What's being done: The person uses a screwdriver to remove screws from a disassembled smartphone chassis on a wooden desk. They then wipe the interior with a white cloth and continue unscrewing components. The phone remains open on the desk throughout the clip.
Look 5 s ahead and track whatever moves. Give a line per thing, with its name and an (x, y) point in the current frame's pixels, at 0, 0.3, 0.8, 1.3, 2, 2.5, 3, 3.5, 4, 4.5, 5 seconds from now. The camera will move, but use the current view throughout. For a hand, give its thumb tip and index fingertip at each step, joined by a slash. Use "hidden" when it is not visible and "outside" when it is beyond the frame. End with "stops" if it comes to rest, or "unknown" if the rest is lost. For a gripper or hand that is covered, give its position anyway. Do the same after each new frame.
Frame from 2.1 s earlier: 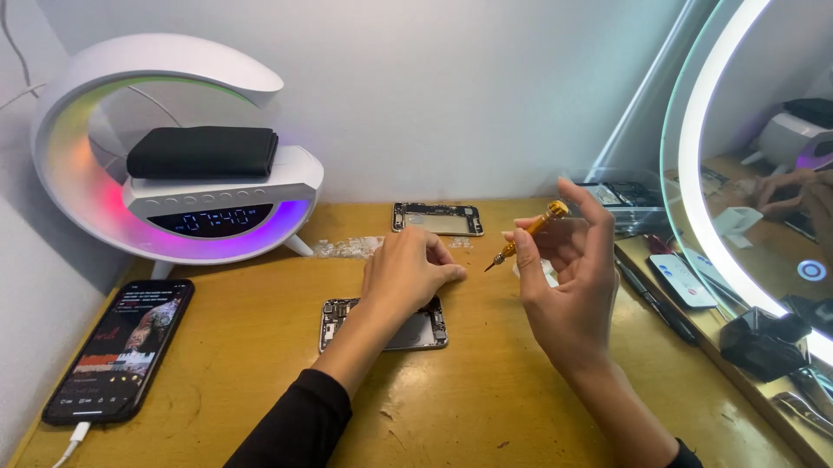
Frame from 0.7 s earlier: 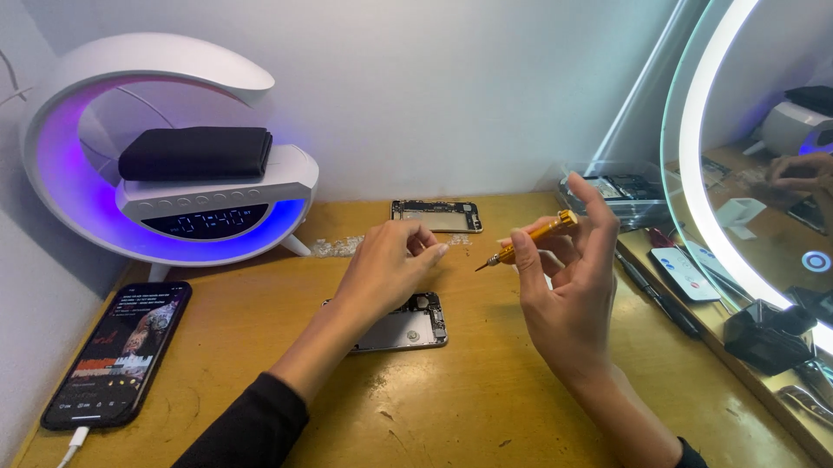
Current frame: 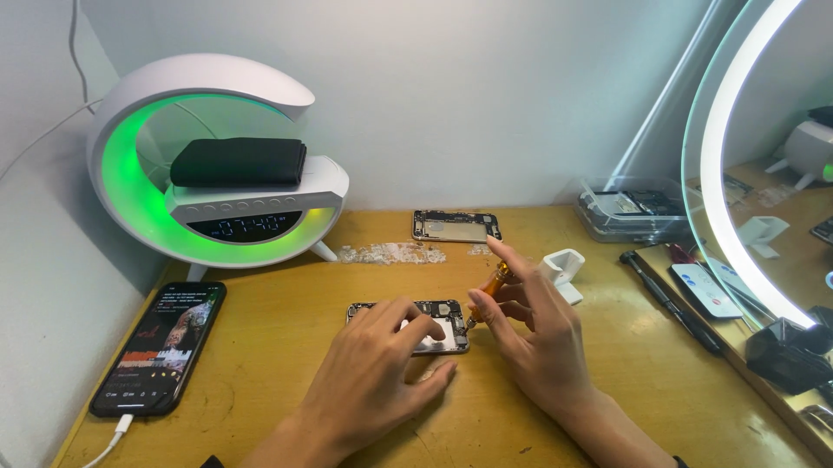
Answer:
gold precision screwdriver: (489, 290) (489, 290) (484, 303) (479, 295) (479, 289) (486, 291) (481, 292) (469, 293) (467, 302) (468, 294) (479, 288)
left hand: (452, 367)/(436, 344) (451, 367)/(435, 345) (448, 362)/(435, 346) (447, 362)/(437, 345) (446, 362)/(438, 345) (453, 354)/(442, 341) stops
right hand: (475, 299)/(493, 245) (473, 300)/(489, 245) (457, 313)/(464, 269) (462, 312)/(467, 257) (474, 307)/(480, 240) (464, 304)/(496, 242) (460, 306)/(478, 251) (453, 314)/(464, 251) (444, 319)/(459, 261) (453, 310)/(463, 251) (462, 303)/(483, 244)

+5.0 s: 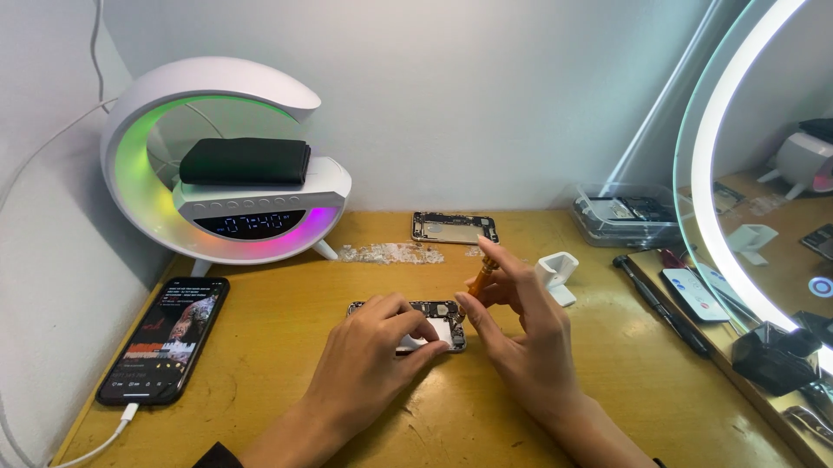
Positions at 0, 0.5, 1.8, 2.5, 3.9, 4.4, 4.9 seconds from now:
gold precision screwdriver: (478, 286) (473, 293) (479, 299) stops
right hand: (461, 300)/(482, 243) (455, 308)/(484, 253) (453, 309)/(470, 262) (451, 321)/(466, 271) (468, 315)/(469, 253) (457, 312)/(467, 259) (457, 314)/(482, 261)

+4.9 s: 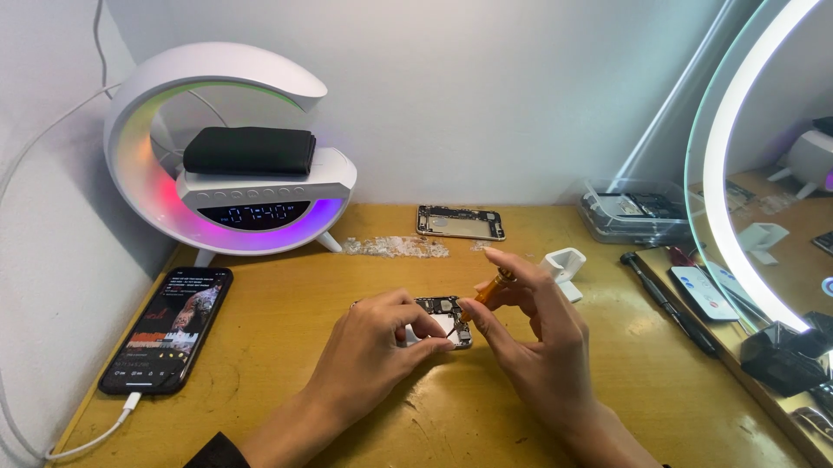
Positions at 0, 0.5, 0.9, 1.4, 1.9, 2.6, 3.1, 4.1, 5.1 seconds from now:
gold precision screwdriver: (484, 295) (544, 260) (585, 241) (590, 236) (625, 218) (591, 250) (445, 254) (500, 240) (470, 283)
open smartphone chassis with logic board: (413, 324) (413, 324) (413, 324) (413, 324) (413, 324) (399, 327) (394, 331) (409, 310) (411, 310)
small white plastic phone stand: (564, 270) (564, 270) (564, 270) (564, 270) (564, 270) (564, 292) (421, 292) (413, 282) hidden
left hand: (451, 347)/(440, 341) (457, 311)/(457, 305) (500, 272)/(490, 273) (506, 273)/(489, 267) (448, 279)/(430, 280) (383, 335)/(345, 334) (374, 329)/(353, 335) (394, 298)/(394, 266) (408, 293)/(424, 283)
right hand: (463, 309)/(490, 256) (528, 266)/(568, 221) (567, 242)/(606, 205) (572, 238)/(613, 195) (625, 231)/(592, 224) (571, 285)/(561, 266) (416, 294)/(423, 288) (514, 230)/(497, 194) (455, 286)/(455, 238)

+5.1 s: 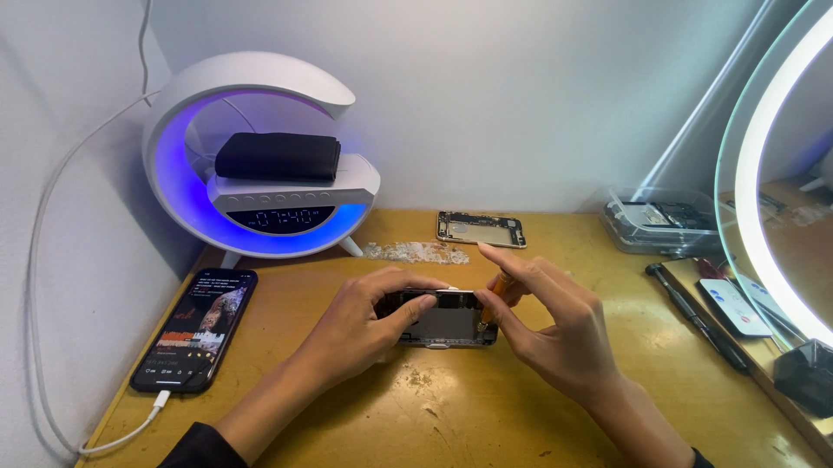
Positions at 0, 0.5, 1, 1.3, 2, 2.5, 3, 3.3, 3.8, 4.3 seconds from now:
gold precision screwdriver: (496, 292) (494, 294) (485, 296) (484, 295) (493, 287) (503, 277) (482, 297) (481, 297) (480, 295) (472, 288)
left hand: (433, 300)/(448, 291) (432, 302)/(448, 289) (435, 300)/(448, 289) (434, 300)/(449, 287) (440, 315)/(443, 284) (449, 330)/(440, 326) (449, 327)/(438, 327) (448, 332)/(437, 331) stops
right hand: (481, 295)/(482, 247) (479, 296)/(483, 250) (469, 293)/(470, 249) (470, 290)/(473, 251) (485, 281)/(497, 235) (502, 266)/(523, 228) (475, 286)/(483, 252) (475, 287)/(483, 251) (471, 286)/(479, 241) (463, 275)/(467, 228)

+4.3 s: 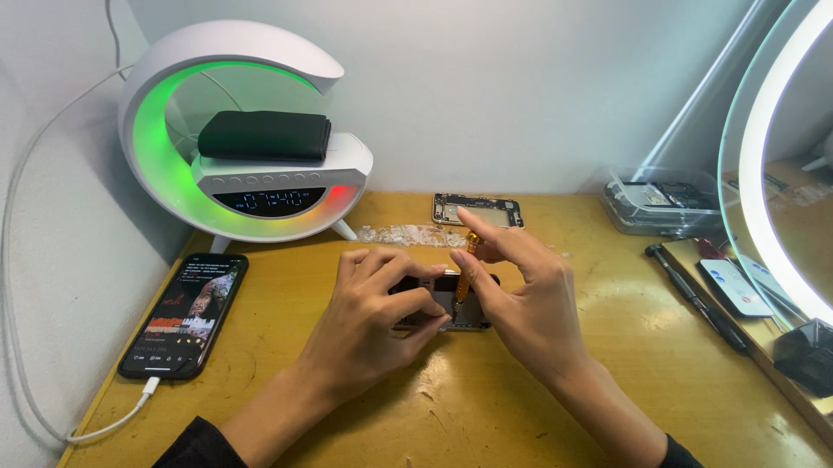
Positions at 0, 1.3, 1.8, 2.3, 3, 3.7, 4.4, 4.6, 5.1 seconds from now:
right hand: (457, 258)/(461, 210) (456, 265)/(459, 222) (458, 264)/(461, 222) (457, 263)/(465, 222) (459, 261)/(469, 225) (460, 261)/(468, 224) (463, 262)/(453, 215) (446, 269)/(445, 225) (462, 262)/(452, 224)

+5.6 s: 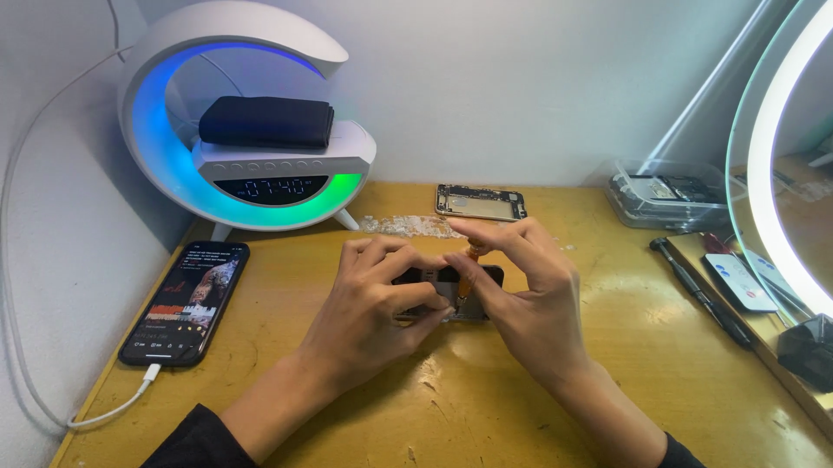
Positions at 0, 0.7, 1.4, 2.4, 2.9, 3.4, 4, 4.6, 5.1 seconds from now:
left hand: (444, 304)/(440, 310) (450, 316)/(435, 316) (451, 318)/(436, 310) (443, 289)/(430, 307) (441, 294)/(428, 301) (440, 292)/(433, 299) (435, 294)/(429, 297) (433, 301)/(429, 298) (425, 300)/(415, 298)
right hand: (450, 261)/(453, 221) (473, 248)/(484, 209) (475, 248)/(490, 211) (459, 256)/(462, 226) (454, 251)/(453, 210) (437, 260)/(441, 218) (463, 254)/(445, 212) (454, 253)/(457, 202) (458, 252)/(459, 214)

